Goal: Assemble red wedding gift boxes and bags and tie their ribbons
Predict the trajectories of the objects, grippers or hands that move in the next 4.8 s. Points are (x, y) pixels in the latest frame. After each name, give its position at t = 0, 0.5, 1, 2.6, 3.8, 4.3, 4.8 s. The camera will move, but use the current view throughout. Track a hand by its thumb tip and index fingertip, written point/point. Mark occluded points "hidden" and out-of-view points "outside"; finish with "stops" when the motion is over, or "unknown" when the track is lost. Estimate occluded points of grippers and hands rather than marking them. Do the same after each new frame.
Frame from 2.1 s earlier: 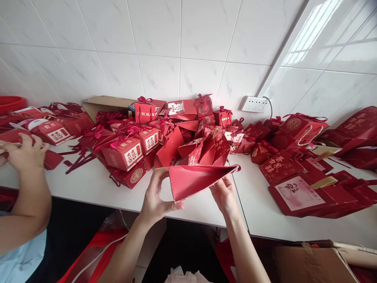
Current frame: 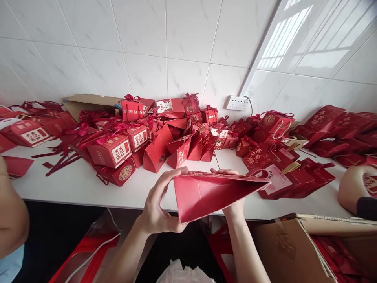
red floral gift bag with gold characters and red ribbon loop: (213, 193) (197, 181) (198, 188) (224, 189) outside outside outside
left hand: (189, 214)/(179, 171) (168, 187)/(168, 161) (170, 198)/(181, 179) (199, 173)/(206, 180) outside (313, 272)/(334, 275) (317, 274)/(332, 276)
right hand: (227, 175)/(226, 174) (233, 185)/(228, 185) (236, 186)/(230, 188) unknown

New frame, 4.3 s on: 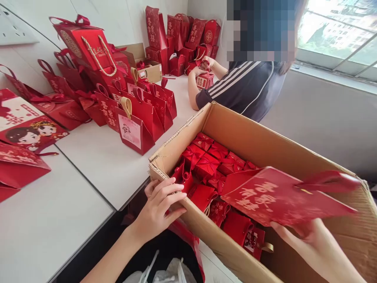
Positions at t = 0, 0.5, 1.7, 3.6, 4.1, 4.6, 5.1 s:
red floral gift bag with gold characters and red ribbon loop: (282, 200) (215, 201) (213, 186) hidden hidden hidden hidden
right hand: (272, 222)/(273, 207) (233, 205)/(223, 190) (229, 191)/(220, 178) unknown

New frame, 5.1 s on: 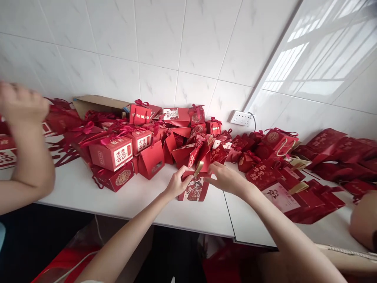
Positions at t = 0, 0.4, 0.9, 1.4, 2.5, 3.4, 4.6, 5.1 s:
left hand: (192, 174)/(191, 175) (197, 172)/(194, 173) (197, 171)/(195, 173) (199, 170)/(198, 172) (200, 171)/(204, 165) (201, 171)/(201, 173) stops
right hand: (206, 178)/(208, 176) (200, 175)/(201, 173) (202, 172)/(201, 169) (202, 173)/(203, 170) (207, 172)/(207, 172) stops

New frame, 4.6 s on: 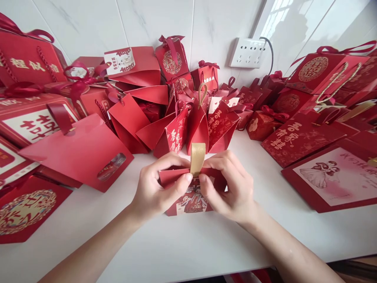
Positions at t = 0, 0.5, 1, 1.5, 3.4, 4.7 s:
red gift bag with cartoon wedding couple and gold ribbon loop: (190, 193) (191, 193) (190, 193) (198, 162) (207, 175) (196, 151)
left hand: (190, 173)/(195, 173) (191, 170)/(196, 172) (192, 169)/(196, 171) (190, 182)/(175, 139) (187, 211)/(159, 161) (153, 155)/(156, 145)
right hand: (203, 174)/(200, 174) (203, 171)/(201, 174) (202, 171)/(201, 176) (235, 143)/(235, 149) (222, 142)/(218, 139) (240, 133)/(225, 147)

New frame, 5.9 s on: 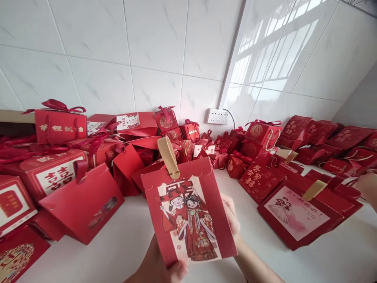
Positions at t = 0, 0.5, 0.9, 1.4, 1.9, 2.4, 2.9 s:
red gift bag with cartoon wedding couple and gold ribbon loop: (188, 214) (188, 210) (177, 203) (177, 199) (175, 200) (184, 194) (184, 196)
left hand: (184, 261)/(182, 207) (172, 251)/(177, 207) (145, 207)/(175, 196) (153, 207)/(173, 203) (149, 206)/(168, 201) (161, 220)/(161, 196) (158, 221)/(156, 195)

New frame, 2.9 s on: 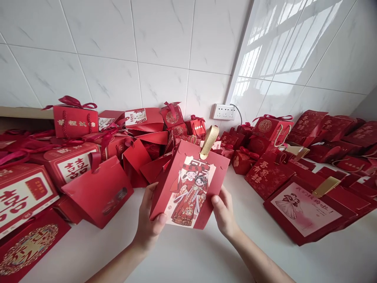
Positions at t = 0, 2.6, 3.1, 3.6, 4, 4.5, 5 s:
red gift bag with cartoon wedding couple and gold ribbon loop: (190, 187) (207, 210) (210, 212) (186, 191) (190, 181) (191, 194) (190, 193)
left hand: (166, 209)/(163, 186) (184, 219)/(176, 191) (186, 223)/(178, 193) unknown

